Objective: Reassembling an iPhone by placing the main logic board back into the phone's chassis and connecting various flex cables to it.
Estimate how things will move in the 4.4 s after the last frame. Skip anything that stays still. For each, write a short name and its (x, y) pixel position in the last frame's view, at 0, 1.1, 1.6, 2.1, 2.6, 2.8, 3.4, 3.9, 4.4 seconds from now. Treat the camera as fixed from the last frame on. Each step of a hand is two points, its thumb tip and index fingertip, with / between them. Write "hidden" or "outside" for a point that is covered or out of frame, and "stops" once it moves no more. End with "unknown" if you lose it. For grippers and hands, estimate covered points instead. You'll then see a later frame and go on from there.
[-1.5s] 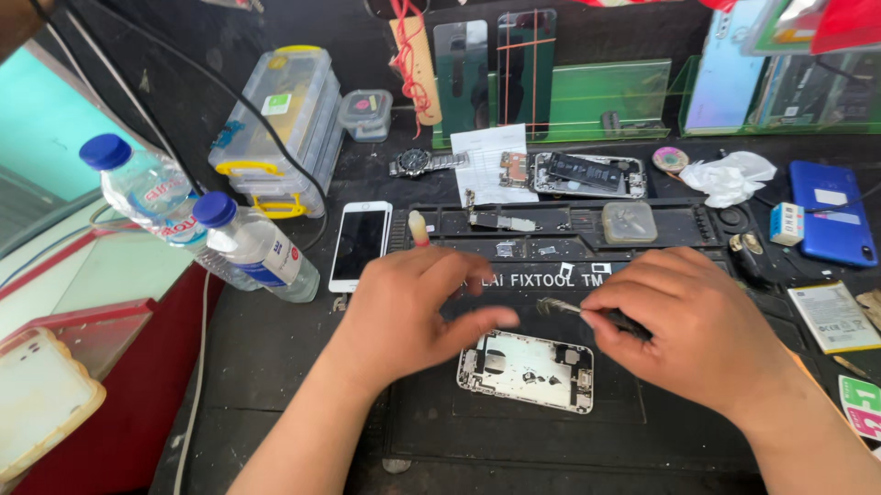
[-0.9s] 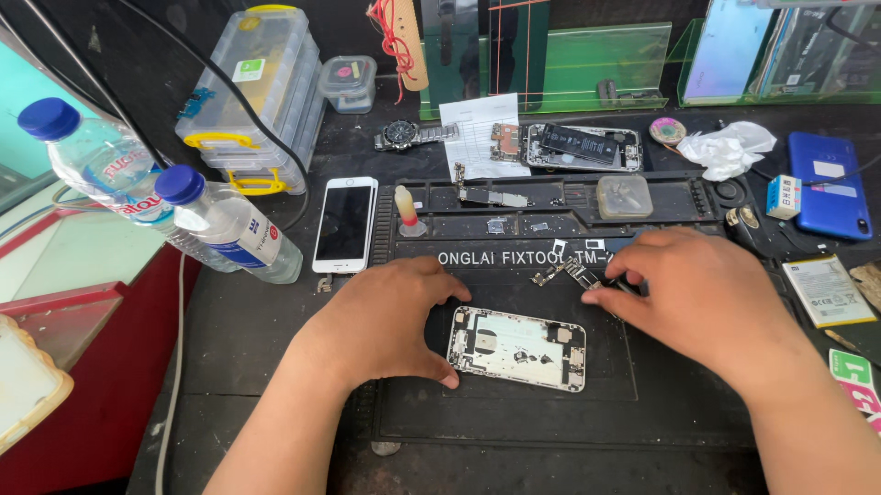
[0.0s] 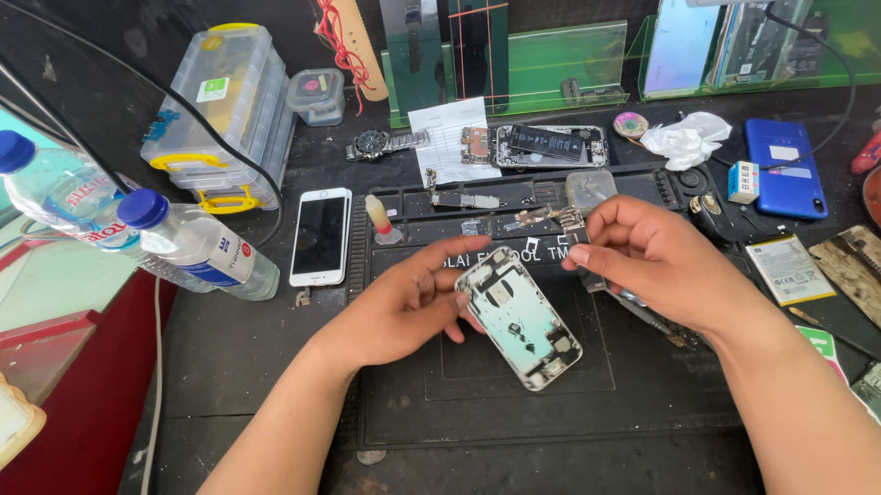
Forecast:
white iPhone chassis: (519, 319) (486, 293) (482, 292) (487, 297) (489, 297) stops
L-shaped logic board: (567, 224) (566, 245) (575, 244) (565, 252) (569, 255) (566, 261) (573, 251) (551, 246) (526, 267)
left hand: (463, 298)/(490, 242) (489, 272)/(490, 225) (477, 268)/(482, 219) (481, 271)/(491, 226) (486, 271)/(501, 234) (488, 274)/(505, 232) (484, 270)/(497, 228) (493, 279)/(503, 232) (484, 282)/(487, 224)
right hand: (576, 253)/(587, 247) (561, 280)/(569, 207) (586, 237)/(588, 204) (573, 243)/(579, 210) (577, 246)/(601, 202) (574, 252)/(610, 215) (583, 244)/(595, 227) (559, 264)/(571, 210) (537, 280)/(537, 236)

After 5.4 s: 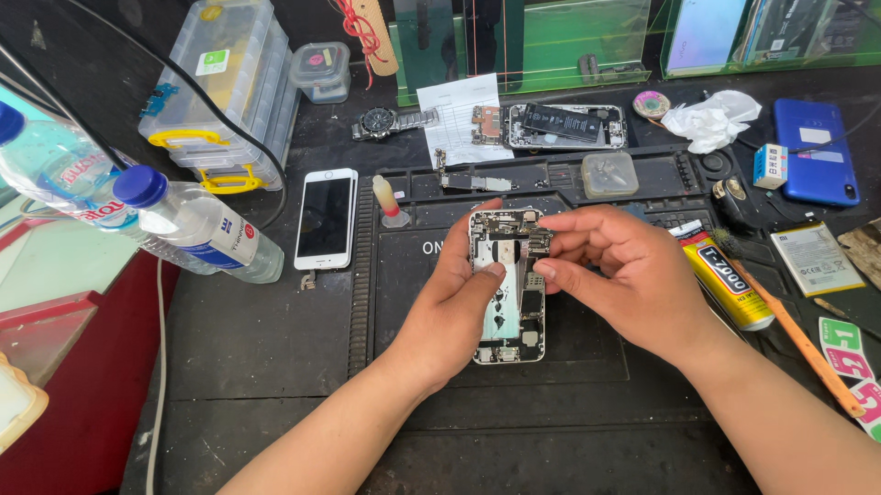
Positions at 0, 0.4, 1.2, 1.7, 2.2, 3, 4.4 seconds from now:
L-shaped logic board: (535, 265) (535, 268) (530, 272) (530, 274) (533, 280) (534, 288) (533, 288)
left hand: (499, 266)/(501, 206) (502, 262)/(505, 207) (474, 233)/(481, 221) (485, 242)/(516, 233) (498, 252)/(525, 228) stops
right hand: (544, 274)/(543, 228) (542, 269)/(541, 227) (537, 280)/(549, 245) (540, 270)/(545, 242) (538, 272)/(543, 243) (542, 269)/(547, 254) (540, 270)/(544, 254)

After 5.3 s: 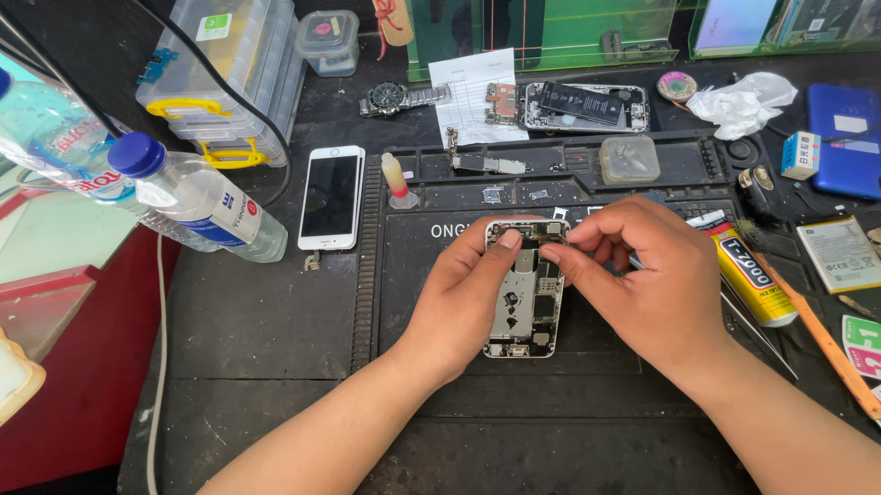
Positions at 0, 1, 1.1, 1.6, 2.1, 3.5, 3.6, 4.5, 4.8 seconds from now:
white iPhone chassis: (524, 287) (516, 283) (507, 275) (510, 267) (509, 266) (542, 256) (543, 257) (544, 268) (543, 266)
L-shaped logic board: (546, 274) (538, 264) (528, 256) (529, 241) (529, 242) (570, 233) (572, 233) (573, 249) (571, 248)
left hand: (514, 233)/(546, 227) (512, 230)/(524, 229) (496, 220)/(510, 216) (531, 253)/(501, 191) (533, 253)/(508, 201) (557, 287)/(547, 274) (557, 287)/(548, 272) (502, 237)/(520, 233) (501, 235)/(516, 236)
right hand: (549, 249)/(574, 244) (554, 253)/(552, 233) (567, 240)/(553, 229) (543, 269)/(542, 252) (543, 271)/(543, 250) (569, 249)/(553, 233) (569, 249)/(561, 249) (570, 261)/(587, 275) (568, 264)/(589, 278)

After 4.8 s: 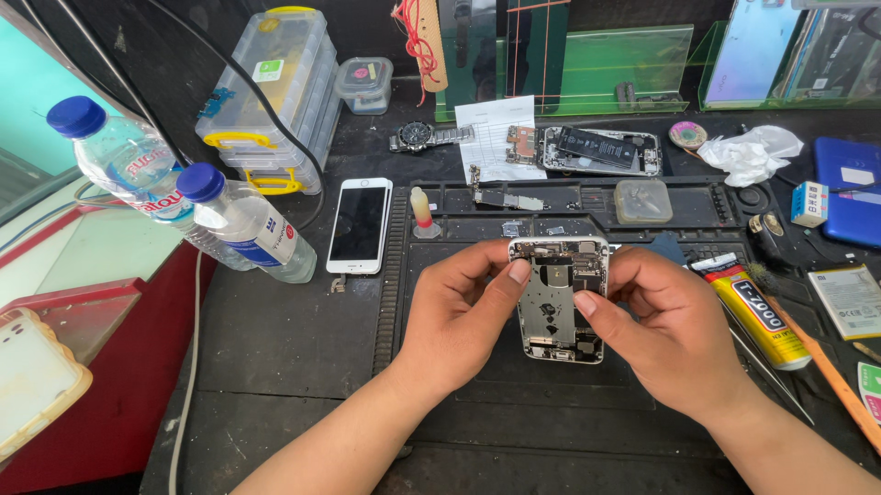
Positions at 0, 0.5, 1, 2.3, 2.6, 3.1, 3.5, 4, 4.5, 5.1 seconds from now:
white iPhone chassis: (559, 298) (560, 295) (558, 298) (559, 293) (555, 297) (558, 300) (552, 302) (556, 299) (550, 292) (545, 284)
L-shaped logic board: (586, 283) (586, 285) (583, 293) (586, 294) (582, 298) (583, 292) (577, 295) (581, 294) (576, 294) (562, 299)
right hand: (583, 298)/(603, 312) (580, 300)/(608, 314) (575, 308)/(607, 319) (579, 311)/(608, 310) (573, 314)/(603, 315) (577, 309)/(594, 314) (569, 317)/(596, 324) (572, 311)/(593, 313) (572, 308)/(602, 315) (573, 308)/(589, 300)

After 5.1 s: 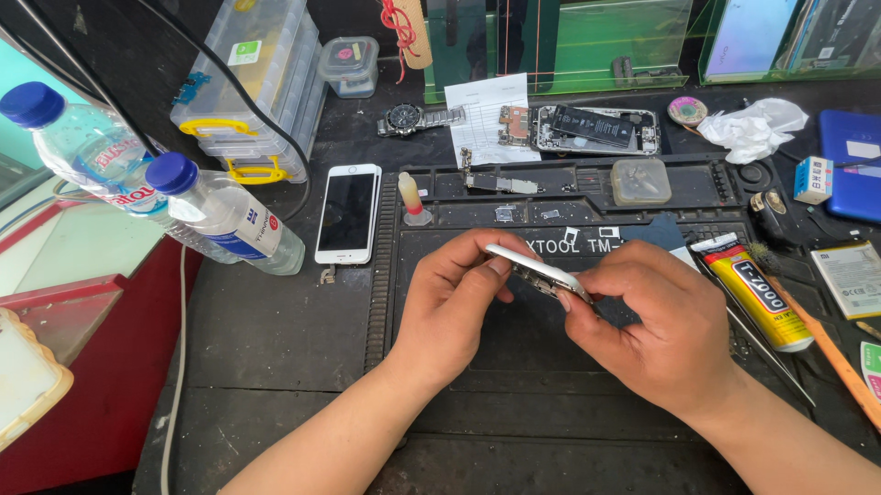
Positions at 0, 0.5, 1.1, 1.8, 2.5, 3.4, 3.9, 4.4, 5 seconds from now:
white iPhone chassis: (538, 271) (534, 275) (536, 284) (550, 288) (564, 281) (423, 238) (445, 243) (509, 279) (523, 286)
L-shaped logic board: (556, 286) (558, 276) (560, 265) (538, 264) (545, 256) (575, 345) stops
orange-handled brush: (819, 337) (819, 337) (819, 337) (819, 337) (819, 337) (819, 337) (821, 343) (646, 238) (632, 226)
left hand: (502, 263)/(530, 258) (498, 263)/(529, 266) (502, 254)/(531, 222) (555, 291)/(528, 205) (570, 304)/(548, 205) (361, 179)/(412, 143) (398, 211)/(461, 178) (477, 228)/(542, 223) (501, 229)/(548, 240)
right hand: (568, 295)/(584, 286) (565, 294)/(575, 287) (562, 286)/(577, 299) (550, 293)/(562, 241) (564, 281)/(557, 236) (621, 286)/(614, 295) (809, 313)/(788, 316) (651, 251)/(638, 211) (652, 249)/(629, 219)

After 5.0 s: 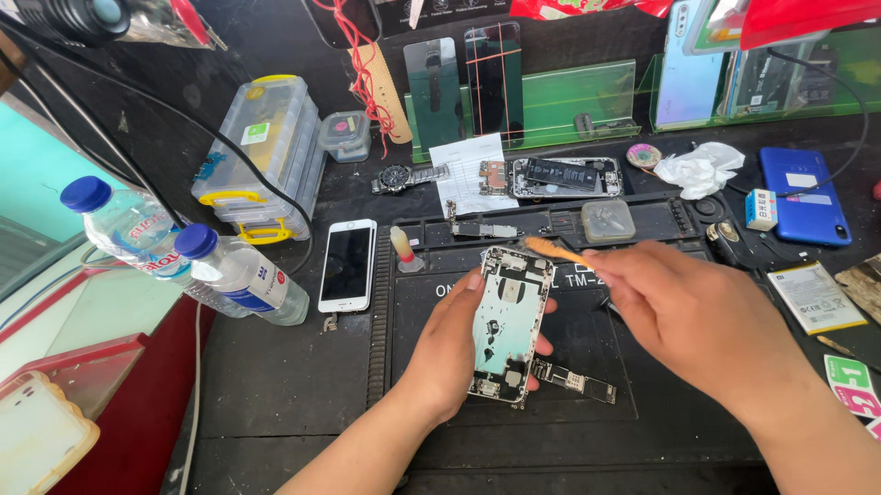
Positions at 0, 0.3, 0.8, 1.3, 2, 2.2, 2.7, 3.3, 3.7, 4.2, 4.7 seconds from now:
white iPhone chassis: (508, 325) (508, 327) (516, 364) (505, 345) (491, 321) (482, 308) (400, 287) (447, 281) (452, 279) stops
orange-handled brush: (599, 265) (593, 265) (602, 289) (623, 278) (568, 320) (583, 282) (536, 331) (558, 299) (571, 283) (555, 289) (559, 293)
left hand: (484, 274)/(528, 281) (485, 279)/(531, 279) (515, 302)/(560, 321) (500, 287)/(548, 308) (475, 272)/(517, 274) (450, 259)/(513, 271) (341, 302)/(376, 240) (426, 280)/(443, 237) (441, 272)/(432, 223) (430, 264)/(429, 224) (427, 259)/(444, 227)
right hand: (619, 285)/(597, 258) (609, 277)/(593, 258) (601, 279)/(608, 284) (626, 262)/(634, 271) (560, 314)/(573, 316) (585, 274)/(592, 272) (538, 346)/(512, 317) (562, 307)/(547, 287) (579, 289)/(562, 268) (554, 298)/(544, 277) (560, 301)/(546, 286)

